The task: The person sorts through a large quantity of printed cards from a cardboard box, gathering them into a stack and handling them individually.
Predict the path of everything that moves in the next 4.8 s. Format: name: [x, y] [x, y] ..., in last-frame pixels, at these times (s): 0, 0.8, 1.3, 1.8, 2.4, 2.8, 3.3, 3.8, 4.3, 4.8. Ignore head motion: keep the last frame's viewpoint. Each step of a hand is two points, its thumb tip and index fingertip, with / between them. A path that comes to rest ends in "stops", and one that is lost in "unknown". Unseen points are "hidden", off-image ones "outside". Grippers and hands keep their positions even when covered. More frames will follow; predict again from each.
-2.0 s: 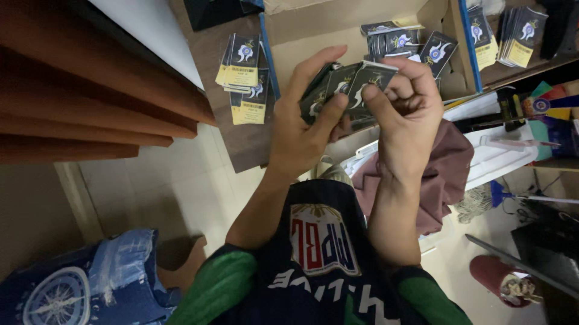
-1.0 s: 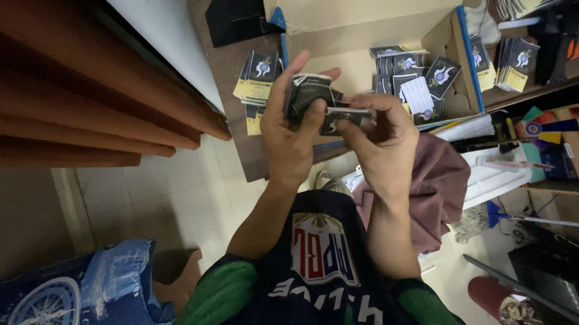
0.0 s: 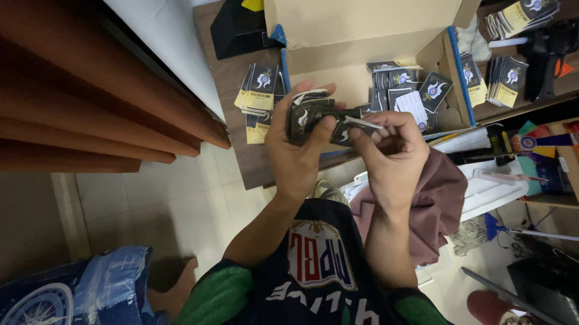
stack of black printed cards: [327, 121] [344, 117] [332, 118] [337, 117] [337, 120] [337, 118] [339, 123] [336, 123] [335, 115] [334, 114]
left hand: [330, 117]/[311, 84] [322, 111]/[308, 85] [325, 122]/[301, 89] [320, 118]/[317, 83] [322, 118]/[324, 92] [327, 124]/[322, 90] [334, 119]/[321, 90] [319, 115]/[320, 89] [302, 110]/[302, 83] [305, 112]/[307, 83]
right hand: [355, 132]/[373, 120] [375, 123]/[394, 116] [357, 127]/[372, 119] [362, 119]/[379, 117] [360, 123]/[371, 109] [360, 126]/[367, 116] [364, 137]/[376, 123] [360, 129]/[372, 119] [368, 122]/[381, 117] [363, 120]/[375, 119]

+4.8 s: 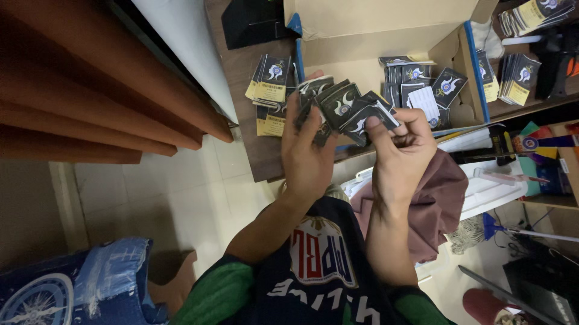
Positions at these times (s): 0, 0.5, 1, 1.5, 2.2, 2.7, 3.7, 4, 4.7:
stack of black printed cards: [344, 111] [347, 110] [337, 114] [354, 113] [340, 114] [350, 121] [374, 123] [372, 128] [372, 129]
left hand: [315, 108]/[317, 79] [304, 101]/[316, 70] [289, 103]/[320, 75] [310, 113]/[319, 94] [309, 105]/[303, 98] [330, 118]/[308, 114] [360, 135]/[345, 122] [352, 158]/[367, 104] [338, 111]/[374, 83]
right hand: [372, 117]/[385, 116] [382, 120]/[396, 115] [354, 127]/[366, 120] [372, 120]/[385, 115] [369, 127]/[374, 115] [377, 128]/[380, 117] [379, 126]/[394, 118] [377, 129]/[397, 115] [372, 130]/[399, 125]

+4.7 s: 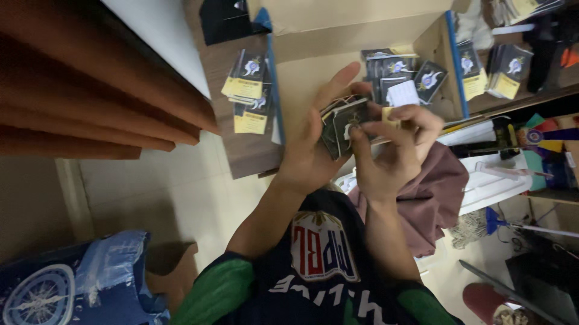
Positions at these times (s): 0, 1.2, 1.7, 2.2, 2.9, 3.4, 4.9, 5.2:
stack of black printed cards: [346, 125] [338, 146] [287, 142] [271, 145] [273, 180] [272, 178] hidden hidden
stack of black printed cards: [372, 122] [372, 122] [372, 122] [372, 122] [372, 122] [372, 122] [372, 122] [361, 104]
left hand: [307, 108]/[347, 77] [320, 135]/[334, 101] [252, 131]/[272, 83] [240, 128]/[267, 92] [269, 180]/[280, 137] [272, 179]/[278, 131] [319, 131]/[326, 110] [341, 116]/[340, 101]
right hand: [348, 126]/[373, 120] [343, 171]/[346, 117] [294, 174]/[279, 107] [267, 172]/[260, 111] [277, 205]/[267, 148] [276, 203]/[271, 150] [384, 119]/[387, 93] [372, 113]/[358, 88]

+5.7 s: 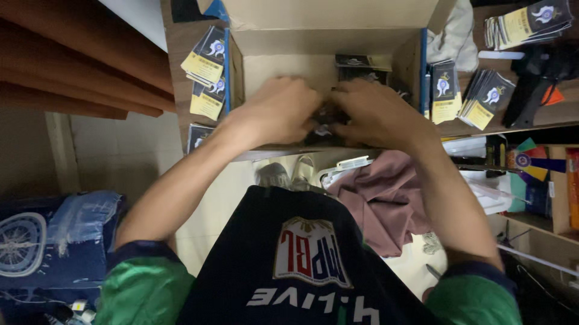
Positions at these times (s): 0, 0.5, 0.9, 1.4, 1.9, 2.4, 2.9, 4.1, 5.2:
stack of black printed cards: [328, 116] [326, 101] [303, 95] [288, 82] [286, 81] [310, 68] [323, 61] [314, 69] [353, 69]
left hand: [304, 122]/[300, 116] [316, 116]/[321, 82] [297, 107]/[292, 81] [261, 102]/[265, 55] [276, 104]/[269, 58] [285, 73]/[277, 39] [309, 68]/[312, 35] [302, 66]/[293, 24] [322, 79]/[330, 50]
right hand: [336, 130]/[333, 111] [338, 106]/[340, 76] [327, 96]/[337, 77] [326, 84]/[340, 84] [324, 80]/[334, 81] [362, 72]/[364, 71] [360, 67]/[362, 68] [347, 77]/[361, 61] [370, 73]/[379, 64]

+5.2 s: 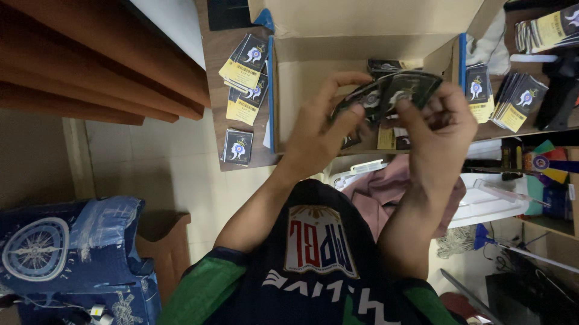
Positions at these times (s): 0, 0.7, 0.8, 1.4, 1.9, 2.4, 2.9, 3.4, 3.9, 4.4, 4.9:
stack of black printed cards: [387, 97] [379, 100] [376, 100] [372, 100] [354, 95] [319, 113] [283, 143] [296, 171] [296, 172] [290, 171] [287, 171]
left hand: [357, 107]/[365, 78] [355, 107]/[355, 64] [356, 107]/[350, 69] [371, 131]/[361, 79] [355, 122]/[348, 80] [309, 125]/[315, 77] [269, 136]/[290, 115] [282, 162]/[314, 148] [281, 155]/[314, 143] [270, 151]/[304, 135] [271, 156]/[302, 133]
right hand: [402, 99]/[412, 91] [384, 108]/[396, 85] [384, 110]/[394, 86] [384, 113]/[391, 82] [362, 118]/[371, 84] [327, 132]/[363, 103] [272, 182]/[284, 131] [285, 195]/[291, 148] [286, 195]/[292, 147] [283, 196]/[289, 145] [281, 196]/[288, 148]

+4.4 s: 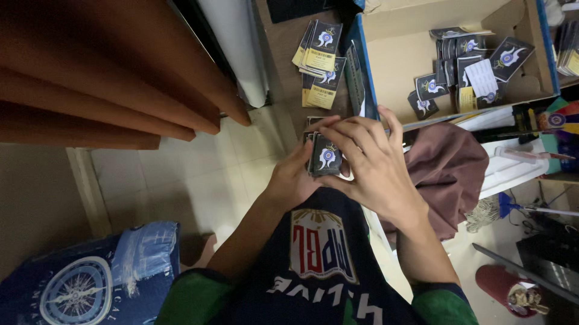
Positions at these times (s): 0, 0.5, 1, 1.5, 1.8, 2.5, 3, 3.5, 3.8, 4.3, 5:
stack of black printed cards: [327, 155] [324, 156] [325, 154] [325, 154] [329, 154] [326, 153] [323, 153] [324, 155] [326, 154] [336, 151] [344, 124]
left hand: [305, 139]/[334, 119] [308, 142]/[332, 117] [310, 142]/[331, 117] [304, 135]/[333, 117] [305, 137]/[331, 118] [311, 138]/[331, 119] [293, 130]/[332, 116] [300, 133]/[333, 113] [308, 143]/[329, 113] [315, 149]/[329, 107] [343, 149]/[347, 112]
right hand: [323, 182]/[324, 129] [322, 182]/[324, 131] [323, 181]/[328, 128] [323, 178]/[327, 131] [331, 181]/[336, 131] [327, 180]/[332, 130] [322, 179]/[323, 129] [322, 181]/[318, 130] [320, 179]/[320, 128] [334, 178]/[333, 125] [340, 152]/[347, 92]

